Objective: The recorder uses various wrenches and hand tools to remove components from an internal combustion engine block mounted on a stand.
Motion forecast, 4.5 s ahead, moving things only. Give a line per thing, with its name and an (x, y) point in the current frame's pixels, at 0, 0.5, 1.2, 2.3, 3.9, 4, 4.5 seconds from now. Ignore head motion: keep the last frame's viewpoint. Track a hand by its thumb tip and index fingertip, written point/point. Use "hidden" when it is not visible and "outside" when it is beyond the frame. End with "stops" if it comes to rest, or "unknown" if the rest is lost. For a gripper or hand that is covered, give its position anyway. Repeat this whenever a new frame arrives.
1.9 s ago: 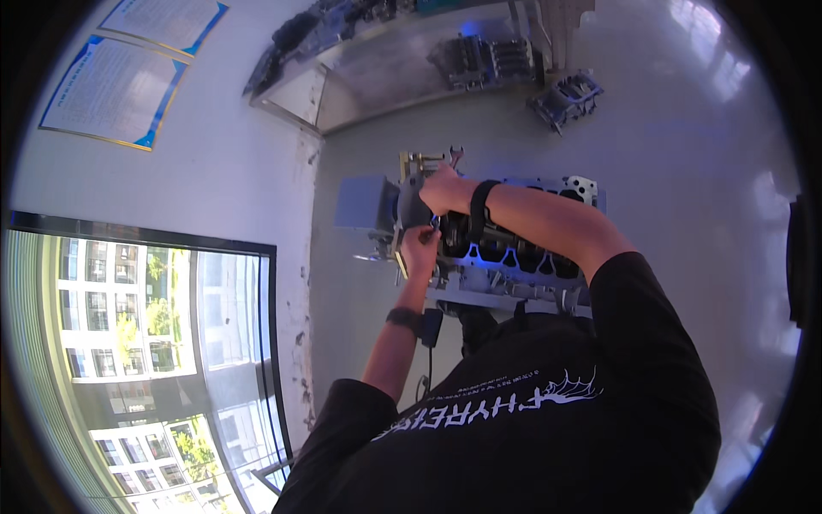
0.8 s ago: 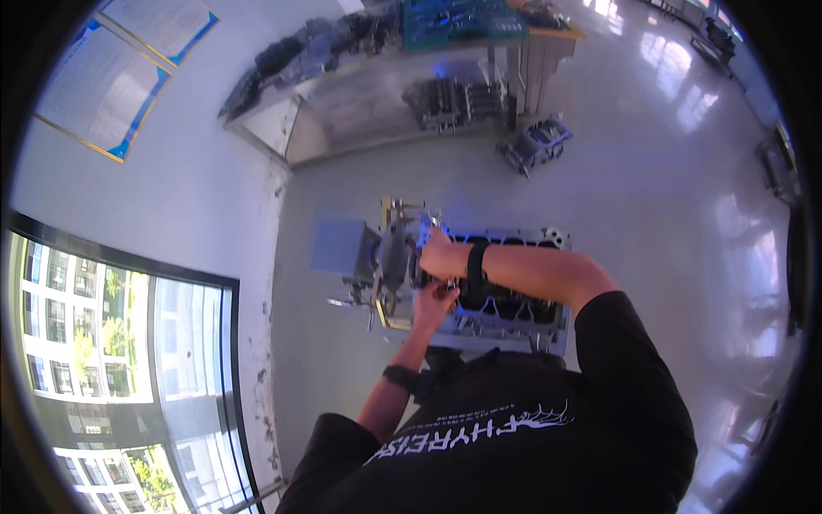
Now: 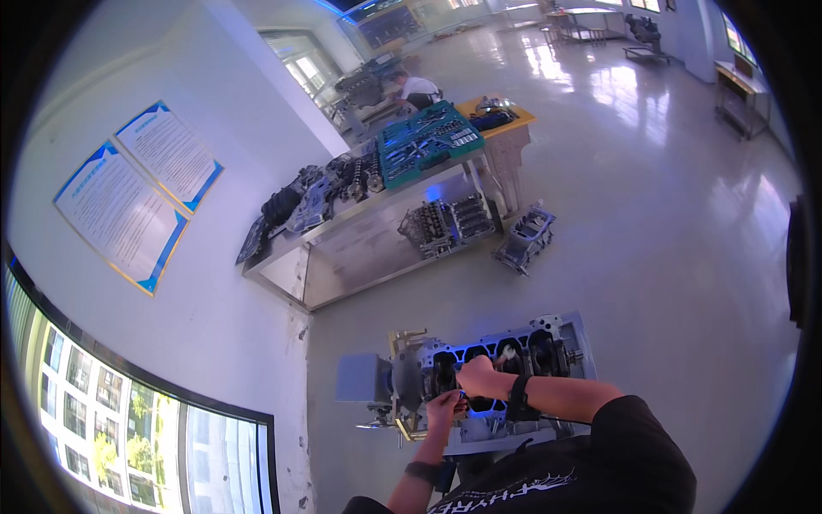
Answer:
silver combination wrench: (485, 377) (450, 430) (466, 362) (482, 374) (437, 367) (433, 370) (446, 368)
left hand: (457, 390)/(460, 387) (458, 388)/(458, 387) (432, 378)/(456, 387) (455, 393)/(458, 387) (449, 396)/(458, 397) (449, 399)/(456, 398) (458, 403)/(460, 392)
right hand: (471, 386)/(471, 380) (446, 406)/(448, 414) (462, 395)/(464, 378) (461, 391)/(460, 381) (451, 391)/(438, 384) (448, 394)/(435, 388) (463, 394)/(453, 384)

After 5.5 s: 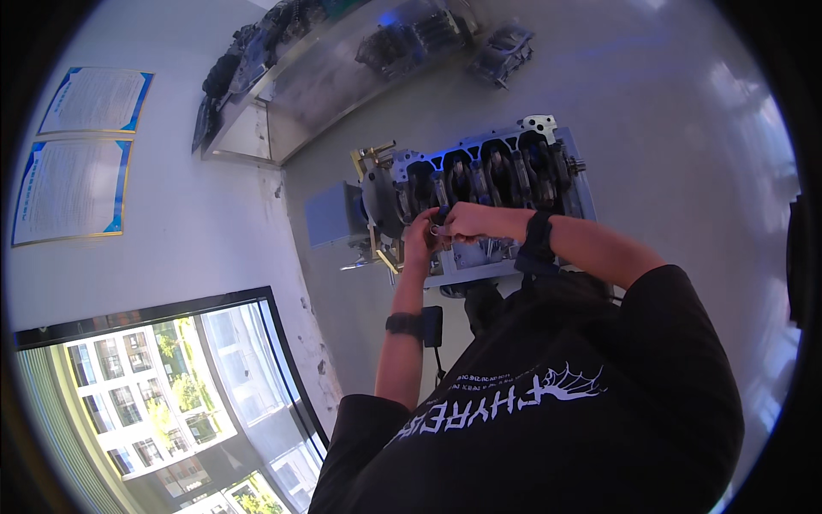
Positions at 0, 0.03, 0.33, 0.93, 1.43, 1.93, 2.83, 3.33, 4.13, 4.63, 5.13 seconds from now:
silver combination wrench: (465, 235) (472, 220) (441, 155) (405, 198) (410, 187) (469, 198) (452, 260) (420, 167) (444, 166) (480, 230) (434, 250)
left hand: (430, 217)/(438, 206) (432, 218)/(437, 206) (432, 216)/(438, 202) (436, 227)/(437, 215) (442, 208)/(444, 211) (436, 205)/(452, 211) (429, 219)/(444, 221) (445, 226)/(455, 226) (439, 205)/(448, 210) (435, 201)/(442, 206) (426, 209)/(432, 208)
right hand: (441, 226)/(453, 233) (441, 227)/(456, 232) (448, 187)/(449, 178) (426, 210)/(426, 205) (427, 202)/(423, 201) (450, 206)/(461, 208) (428, 224)/(440, 237) (442, 189)/(432, 181) (452, 197)/(442, 185) (447, 211)/(465, 220) (431, 213)/(434, 224)

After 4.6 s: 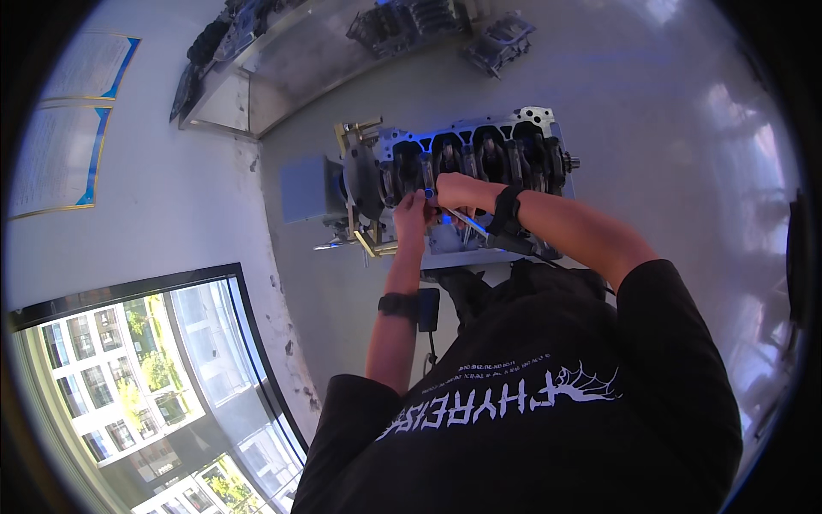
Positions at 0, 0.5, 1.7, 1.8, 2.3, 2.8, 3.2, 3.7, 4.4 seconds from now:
silver combination wrench: (466, 220) (414, 236) (406, 158) (407, 160) (421, 152) (454, 159) (463, 213) (445, 240) (415, 149)
left hand: (421, 186)/(427, 191) (410, 193)/(417, 193) (428, 217)/(436, 218) (429, 218)/(436, 220) (426, 193)/(438, 202) (422, 189)/(433, 199) (422, 186)/(431, 201) (414, 186)/(427, 198) (428, 200)/(434, 202)
right hand: (433, 197)/(451, 208) (414, 198)/(416, 209) (423, 173)/(420, 170) (420, 174)/(417, 171) (428, 178)/(421, 170) (443, 190)/(440, 175) (435, 213)/(439, 208) (434, 213)/(435, 228) (428, 176)/(418, 163)

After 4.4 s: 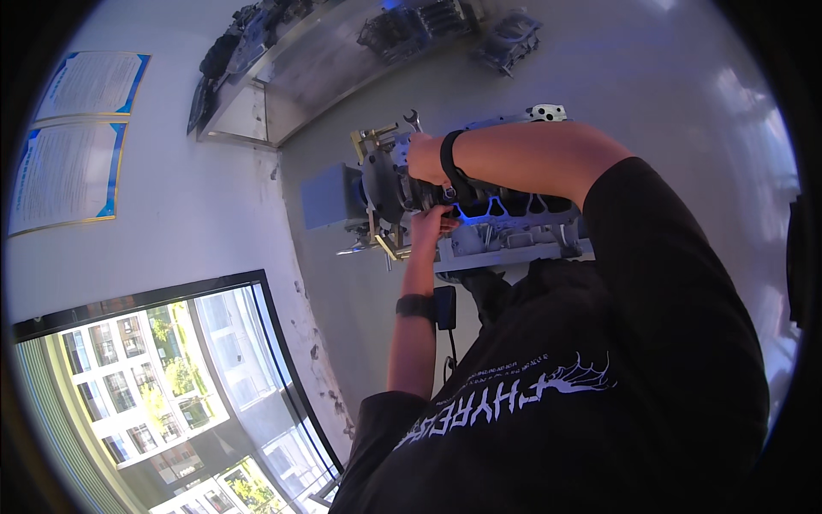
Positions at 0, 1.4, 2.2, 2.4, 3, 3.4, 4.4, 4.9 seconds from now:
silver combination wrench: (430, 154) (483, 188) (445, 248) (477, 203) (420, 169) (410, 161) (475, 177) (448, 243)
right hand: (444, 180)/(434, 168) (463, 201)/(466, 191) (439, 226)/(439, 234) (463, 207)/(469, 210) (401, 142)/(393, 142) (391, 142)/(382, 140) (495, 152)/(503, 148) (458, 258)/(475, 262)

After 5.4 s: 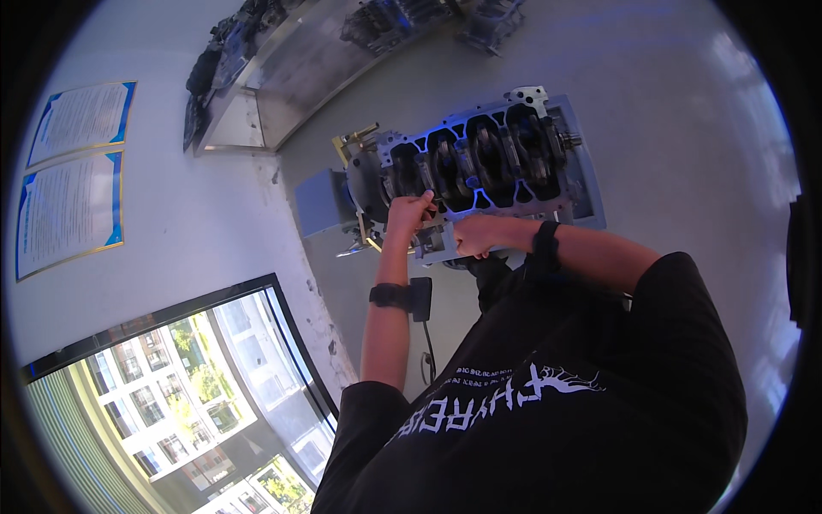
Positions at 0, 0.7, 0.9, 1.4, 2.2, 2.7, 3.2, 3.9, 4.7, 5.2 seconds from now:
silver combination wrench: (419, 221) (381, 188) (385, 182) (382, 174) (433, 166) (416, 153) (430, 149) (482, 224) (421, 204) (465, 186)
left hand: (430, 187)/(433, 205) (429, 191)/(420, 186) (429, 193)/(423, 189) (418, 178)/(415, 177) (424, 193)/(433, 200) (432, 193)/(445, 200) (434, 189)/(447, 195) (437, 186)/(448, 199) (405, 198)/(416, 199) (396, 184)/(405, 188)
right hand: (465, 246)/(474, 250) (472, 242)/(484, 242) (483, 235)/(492, 238) (481, 224)/(493, 226) (434, 177)/(442, 162) (430, 173)/(416, 155) (437, 173)/(429, 154) (453, 202)/(464, 202) (428, 193)/(422, 201) (431, 177)/(452, 196)

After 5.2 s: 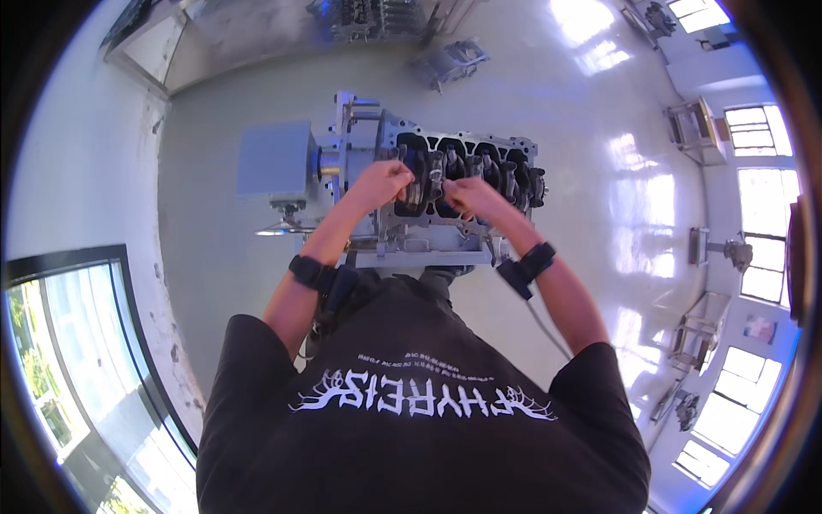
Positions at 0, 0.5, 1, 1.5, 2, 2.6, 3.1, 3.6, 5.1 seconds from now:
silver combination wrench: (478, 199) (475, 166) (473, 168) (475, 216) (436, 239) (485, 202) (470, 163) (471, 164) (463, 237)
left hand: (406, 172)/(409, 180) (411, 186)/(411, 186) (427, 206)/(439, 189) (426, 198)/(436, 185) (424, 193)/(432, 190) stops
right hand: (446, 179)/(456, 204) (451, 183)/(465, 174) (452, 183)/(466, 176) (449, 200)/(460, 211) (438, 199)/(434, 221) (454, 188)/(469, 208) (450, 185)/(466, 172) (450, 185)/(462, 172) (445, 199)/(448, 218)

